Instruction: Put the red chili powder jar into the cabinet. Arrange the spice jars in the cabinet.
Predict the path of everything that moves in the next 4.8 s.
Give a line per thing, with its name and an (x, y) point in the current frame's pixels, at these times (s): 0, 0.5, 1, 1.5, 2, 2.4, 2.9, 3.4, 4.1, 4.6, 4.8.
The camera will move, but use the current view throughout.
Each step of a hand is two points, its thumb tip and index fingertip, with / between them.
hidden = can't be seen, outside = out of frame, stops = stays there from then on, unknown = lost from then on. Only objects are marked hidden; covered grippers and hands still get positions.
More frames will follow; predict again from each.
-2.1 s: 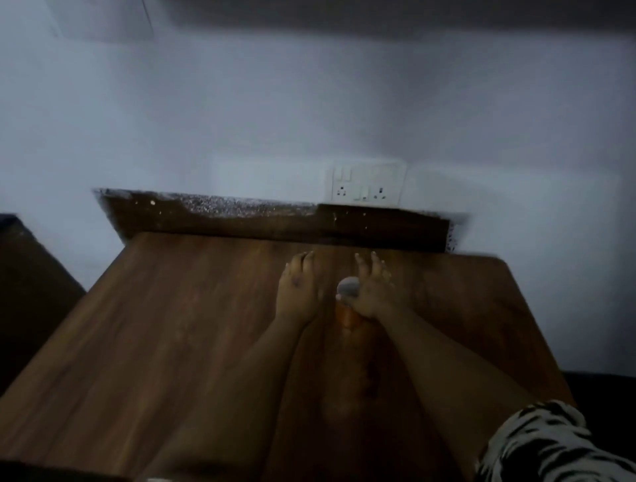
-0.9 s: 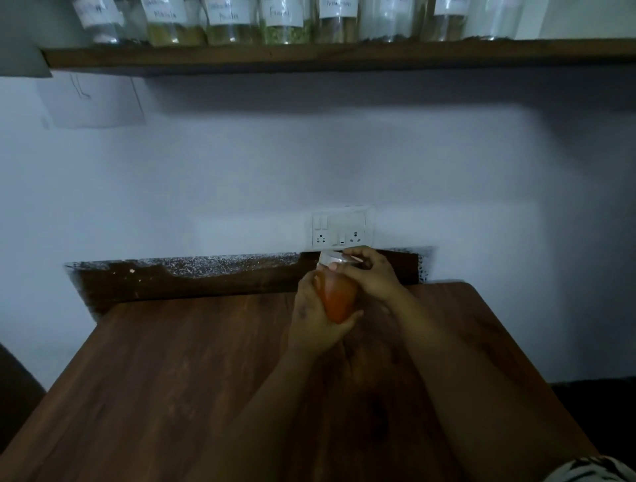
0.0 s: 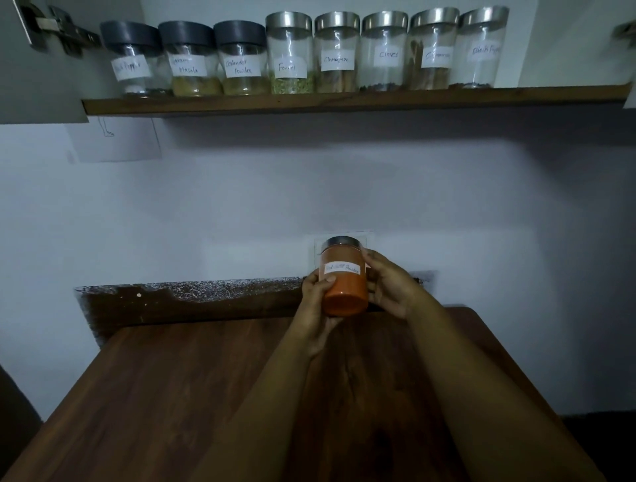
red chili powder jar: (344, 276) (378, 254) (488, 161) (584, 25) (531, 52) (529, 52) (532, 51) (542, 48) (559, 38) hidden hidden
left hand: (338, 276)/(331, 272) (378, 277)/(361, 246) (481, 190)/(455, 160) (566, 63)/(543, 31) (506, 87)/(501, 91) (508, 86)/(499, 93) (509, 86)/(499, 97) (513, 84)/(503, 95) (379, 83)/(373, 55) outside outside
right hand: (359, 249)/(351, 253) (383, 284)/(387, 239) (485, 188)/(508, 140) (571, 58)/(569, 38) (527, 79)/(529, 53) (526, 80)/(528, 54) (525, 75)/(529, 50) (526, 79)/(571, 31) (389, 96)/(399, 72) (219, 17)/(197, 2) (177, 6)/outside

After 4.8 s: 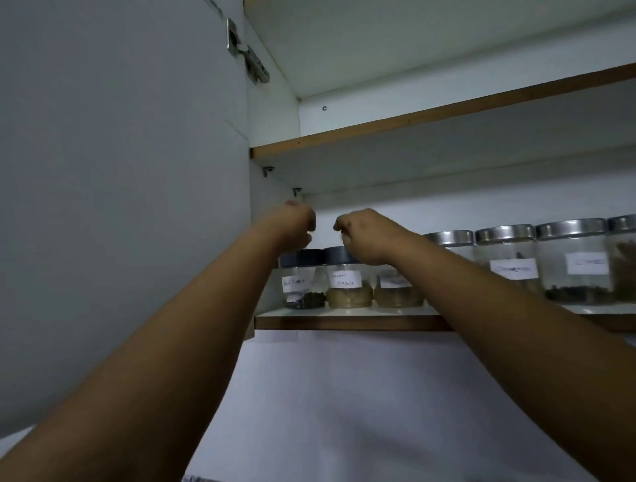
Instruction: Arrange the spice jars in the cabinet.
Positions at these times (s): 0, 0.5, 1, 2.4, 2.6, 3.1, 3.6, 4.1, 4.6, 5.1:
grey-lidded black pepper jar: (302, 279) (321, 279) (319, 278) hidden hidden (313, 272) stops
grey-lidded garam masala jar: (348, 278) (351, 277) (348, 277) (363, 276) stops
grey-lidded coriander powder jar: (397, 286) (397, 286) (397, 286) (395, 275) (398, 275) (394, 273) (390, 275) (389, 275) (399, 264) (399, 264)
steel-lidded fennel jar: (452, 246) (452, 246) (452, 246) (450, 271) (445, 271) (437, 272) stops
left hand: (311, 235)/(310, 225) (318, 263)/(314, 255) (314, 263)/(314, 251) (394, 252)/(398, 246) (407, 251)/(406, 246) (410, 255)/(404, 253) (393, 252)/(394, 250) (398, 254)/(395, 251) (400, 225)/(394, 221) (479, 185)/(477, 180)
right hand: (344, 239)/(335, 227) (353, 254)/(354, 251) (349, 254)/(348, 251) (440, 237)/(439, 233) (433, 238)/(434, 236) (424, 246)/(431, 239) (427, 247)/(423, 241) (422, 245)/(427, 239) (412, 231)/(407, 197) (565, 164)/(540, 164)

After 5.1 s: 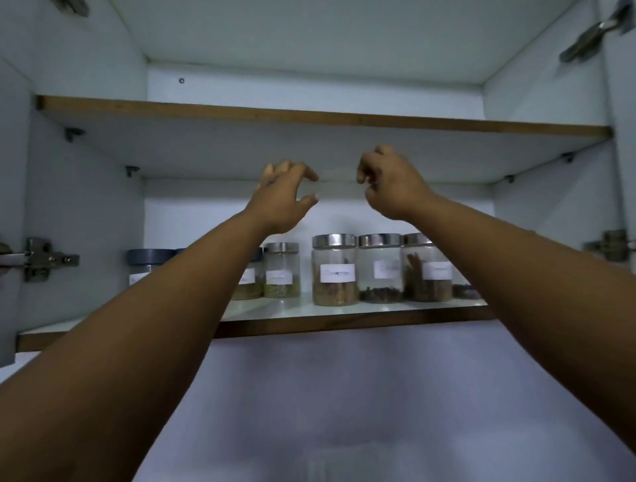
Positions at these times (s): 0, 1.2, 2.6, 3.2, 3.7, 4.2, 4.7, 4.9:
steel-lidded cinnamon jar: (335, 269) (332, 272) (318, 269) (318, 269) (320, 269) (335, 263) stops
steel-lidded cloves jar: (380, 268) (372, 269) (353, 270) (354, 269) (352, 269) (360, 269) stops
left hand: (316, 194)/(316, 189) (330, 244)/(340, 237) (301, 251)/(286, 245) (317, 239)/(304, 219) (323, 246)/(320, 240) (334, 205)/(326, 174) (420, 209)/(419, 182) (467, 217)/(455, 198)
right hand: (379, 186)/(363, 183) (365, 244)/(363, 234) (353, 245)/(344, 231) (351, 242)/(350, 232) (352, 244)/(352, 235) (356, 222)/(356, 205) (485, 176)/(483, 180) (486, 217)/(476, 212)

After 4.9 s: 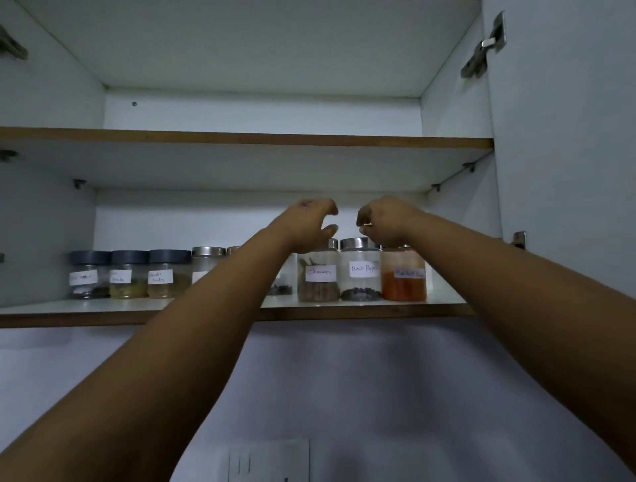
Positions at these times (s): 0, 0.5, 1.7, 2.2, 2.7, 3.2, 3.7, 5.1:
red chili powder jar: (403, 273) (403, 273) (403, 273) (403, 273) (401, 269) (377, 270) (371, 268) (381, 270)
steel-lidded black pepper jar: (360, 269) (357, 272) (337, 271) stops
left hand: (337, 225)/(335, 207) (325, 242)/(324, 241) (317, 245)/(315, 231) (361, 265)/(357, 250) (373, 289)/(368, 309) (376, 291)/(368, 305) (376, 291)/(368, 298) (367, 316)/(361, 291)
right hand: (360, 224)/(360, 220) (359, 239)/(354, 234) (334, 248)/(333, 229) (372, 197)/(381, 195) (402, 240)/(400, 234) (387, 250)/(379, 242) (379, 254)/(371, 238) (394, 262)/(391, 242)

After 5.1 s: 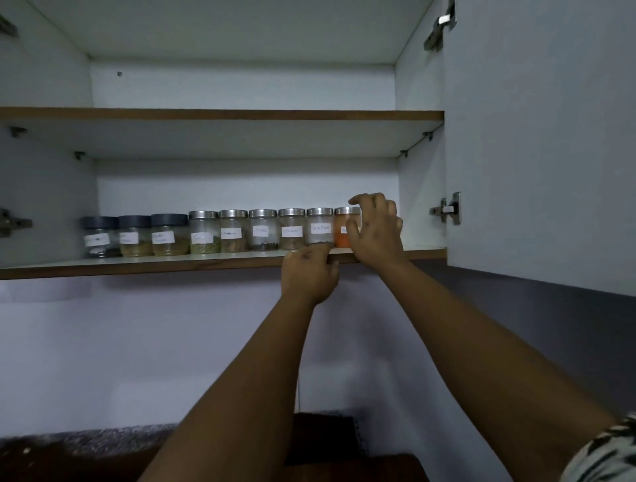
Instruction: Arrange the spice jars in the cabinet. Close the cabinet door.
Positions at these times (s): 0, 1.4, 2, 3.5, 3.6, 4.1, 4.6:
right-hinged wooden cabinet door: (545, 139) (530, 50) (380, 75) (346, 113) stops
right hand: (352, 218)/(351, 203) outside (297, 296)/(329, 199) (113, 333)/(160, 284) (40, 365)/(91, 298) unknown

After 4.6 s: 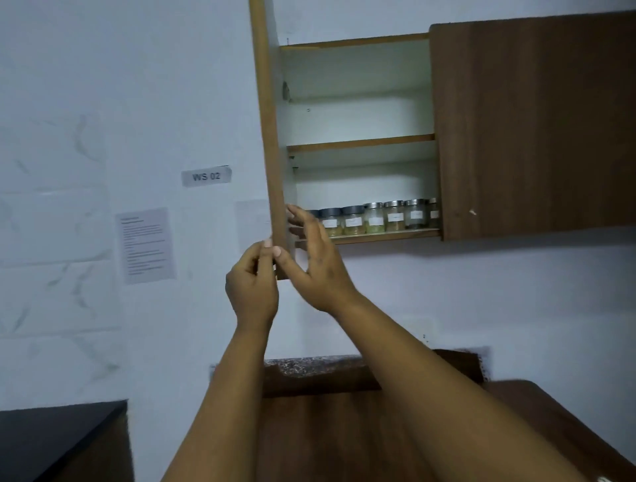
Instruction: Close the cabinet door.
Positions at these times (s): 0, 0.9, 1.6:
left-hinged wooden cabinet door: (274, 139) (358, 159) (363, 164)
left hand: (262, 241)/(282, 253) (436, 240)/(426, 226) (429, 240)/(422, 222)
right hand: (275, 245)/(286, 206) (445, 230)/(458, 208) (443, 226)/(453, 208)

